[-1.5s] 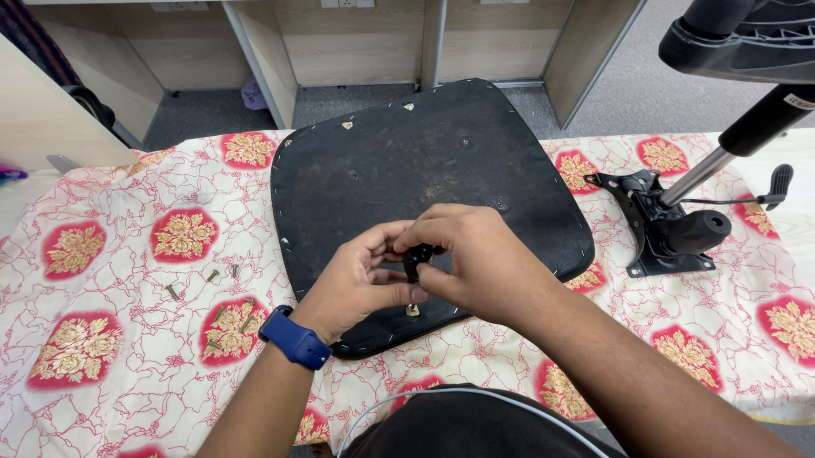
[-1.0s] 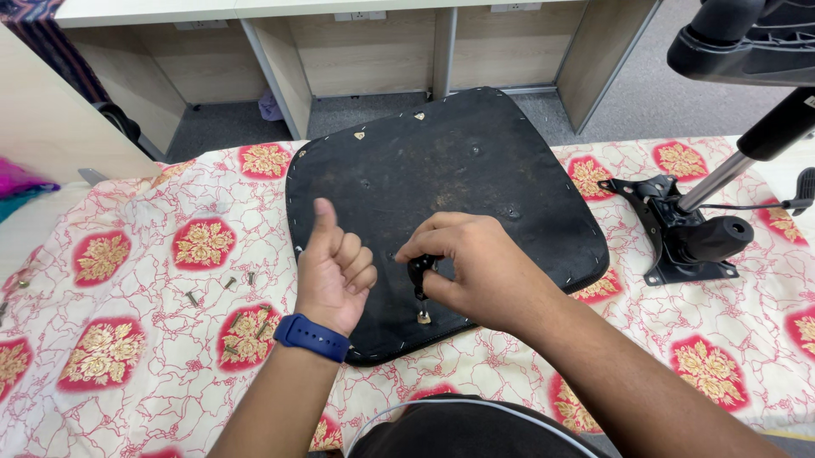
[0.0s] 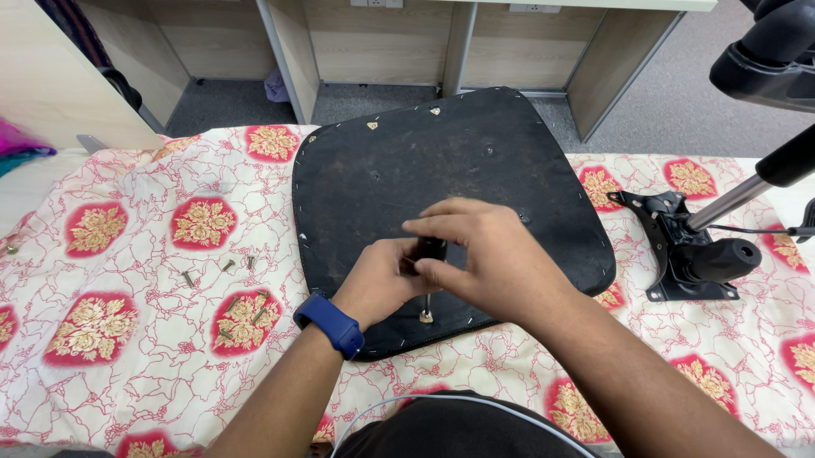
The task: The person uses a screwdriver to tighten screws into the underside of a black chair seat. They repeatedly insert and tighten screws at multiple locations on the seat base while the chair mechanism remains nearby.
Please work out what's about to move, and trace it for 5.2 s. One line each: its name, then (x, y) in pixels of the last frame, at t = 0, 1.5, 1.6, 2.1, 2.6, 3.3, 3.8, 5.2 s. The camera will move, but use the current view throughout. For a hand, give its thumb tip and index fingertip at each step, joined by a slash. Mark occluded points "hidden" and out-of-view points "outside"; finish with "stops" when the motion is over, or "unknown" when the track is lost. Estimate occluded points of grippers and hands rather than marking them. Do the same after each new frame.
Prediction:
black-handled screwdriver: (429, 271) (436, 263) (436, 258) (438, 266) (432, 267) (424, 279) (436, 273) (495, 273)
left hand: (443, 281)/(438, 269) (440, 280)/(448, 244) (437, 273)/(444, 240) (439, 284)/(445, 249) (443, 286)/(441, 252) (435, 296)/(442, 275) (434, 294)/(437, 275) (441, 333)/(439, 314)
right hand: (426, 268)/(409, 231) (441, 247)/(426, 230) (430, 251)/(424, 210) (433, 257)/(435, 239) (436, 247)/(422, 220) (432, 288)/(406, 258) (429, 285)/(423, 244) (536, 251)/(534, 228)

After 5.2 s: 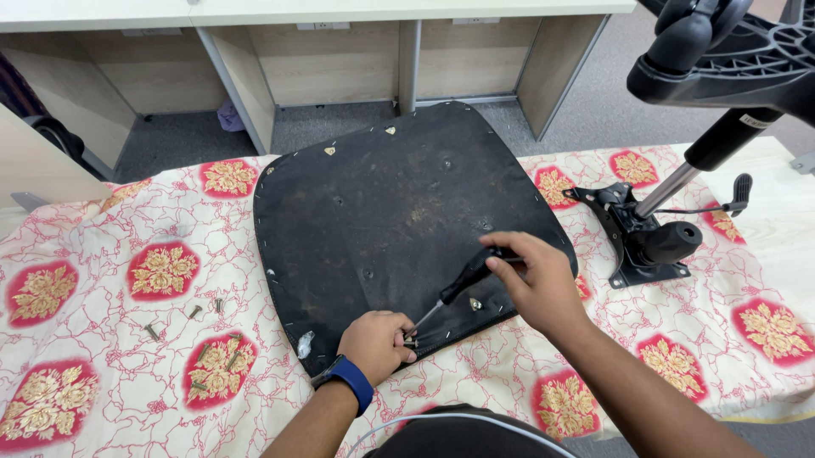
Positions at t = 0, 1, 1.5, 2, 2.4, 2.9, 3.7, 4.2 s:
black-handled screwdriver: (456, 289) (470, 292) (464, 284) (464, 285) (461, 284) (482, 261) (495, 264) (493, 272)
left hand: (414, 353)/(410, 334) (364, 325)/(353, 326) (264, 362)/(261, 354) (252, 366)/(246, 354) (274, 333)/(267, 322) (313, 325)/(270, 310) (350, 318)/(308, 281) (445, 311)/(433, 292)
right hand: (492, 264)/(488, 241) (499, 298)/(501, 282) (498, 289)/(499, 279) (500, 289)/(500, 280) (498, 285)/(499, 281) (524, 240)/(531, 246) (538, 239)/(547, 265) (502, 266)/(516, 241)

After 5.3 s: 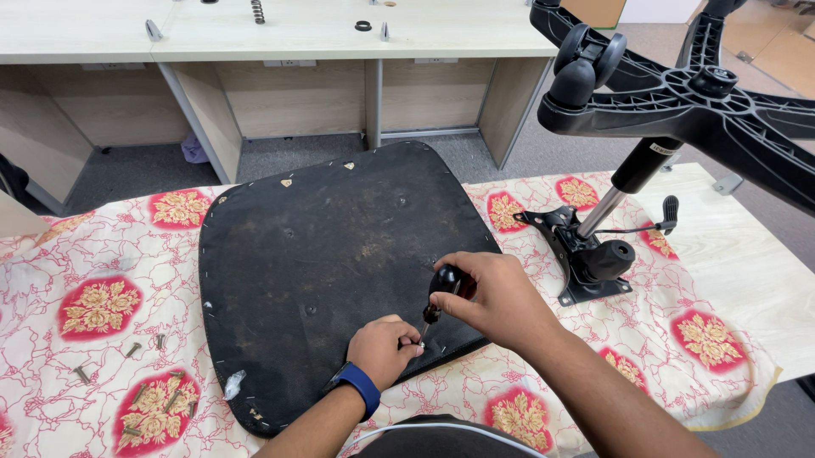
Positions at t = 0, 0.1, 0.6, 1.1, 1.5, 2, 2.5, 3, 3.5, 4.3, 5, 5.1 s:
black-handled screwdriver: (434, 308) (434, 309) (436, 317) (431, 320) (435, 316) (436, 316) (439, 311) (436, 317) (429, 302) (425, 310) (417, 296) (420, 299)
left hand: (419, 350)/(417, 343) (420, 350)/(418, 342) (421, 350)/(419, 344) (422, 352)/(418, 346) (418, 350)/(415, 347) (419, 348)/(416, 345) (419, 351)/(417, 344) (440, 336)/(448, 316) (438, 320)/(434, 312) (417, 315)/(427, 306) (439, 324)/(429, 301) (441, 326)/(424, 302)
right hand: (436, 300)/(439, 270) (433, 303)/(440, 271) (419, 308)/(469, 319) (415, 306)/(460, 303) (422, 304)/(469, 303) (424, 301)/(469, 301) (428, 290)/(471, 294) (425, 295)/(470, 298) (423, 313)/(451, 294) (418, 303)/(418, 293) (405, 280)/(429, 257) (405, 283)/(428, 267)

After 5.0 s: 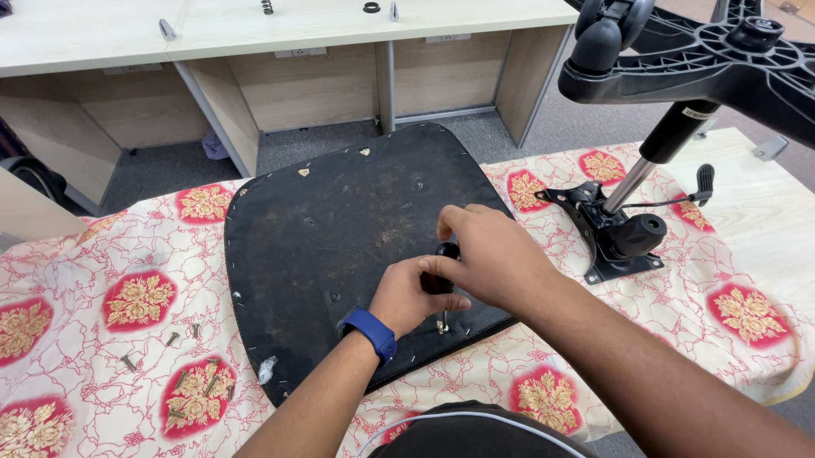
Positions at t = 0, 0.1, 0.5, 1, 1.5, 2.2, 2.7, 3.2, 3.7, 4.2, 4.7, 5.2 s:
left hand: (465, 307)/(454, 285) (468, 309)/(449, 286) (458, 303)/(455, 289) (454, 305)/(452, 286) (457, 309)/(457, 274) (462, 305)/(457, 281) (462, 301)/(460, 282) (452, 296)/(449, 272) (453, 302)/(448, 274) (460, 307)/(460, 276) (457, 303)/(451, 291) (454, 304)/(453, 278)
right hand: (428, 265)/(452, 239) (429, 267)/(451, 251) (440, 259)/(458, 245) (450, 260)/(458, 243) (452, 261)/(458, 244) (452, 261)/(452, 246) (455, 263)/(449, 242) (448, 256)/(458, 236) (452, 263)/(456, 243) (457, 279)/(439, 258) (445, 276)/(442, 243) (452, 266)/(445, 246)

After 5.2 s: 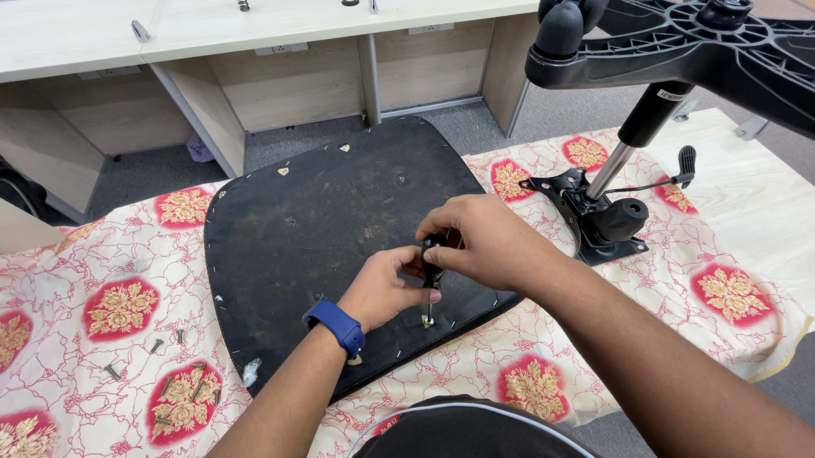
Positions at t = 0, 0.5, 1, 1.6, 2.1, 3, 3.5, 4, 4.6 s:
right hand: (431, 258)/(424, 238) (432, 264)/(422, 248) (442, 268)/(426, 249) (429, 261)/(429, 237) (449, 272)/(413, 268) (435, 264)/(426, 238) (436, 267)/(420, 246) (426, 264)/(422, 229) (430, 263)/(427, 241)

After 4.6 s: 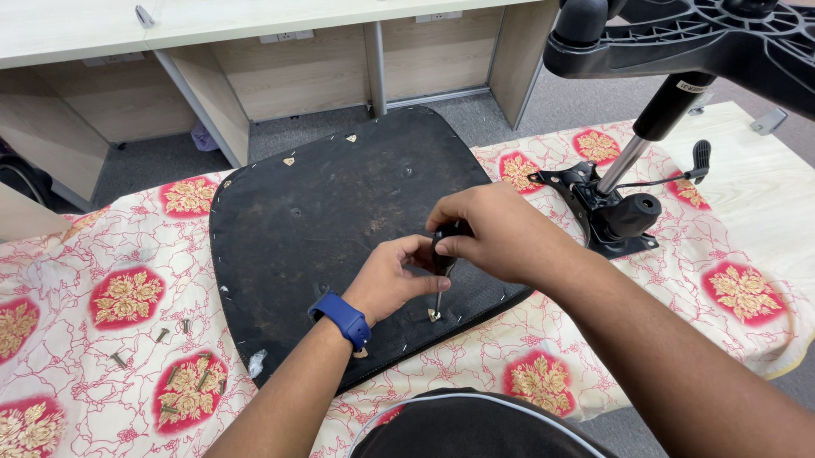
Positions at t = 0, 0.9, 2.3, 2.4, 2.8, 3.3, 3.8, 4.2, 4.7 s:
right hand: (439, 252)/(435, 229) (450, 248)/(435, 222) (454, 243)/(442, 225) (446, 238)/(441, 214) (439, 250)/(423, 232) (430, 253)/(438, 226) (435, 258)/(428, 229) (439, 257)/(422, 229) (425, 254)/(423, 210)

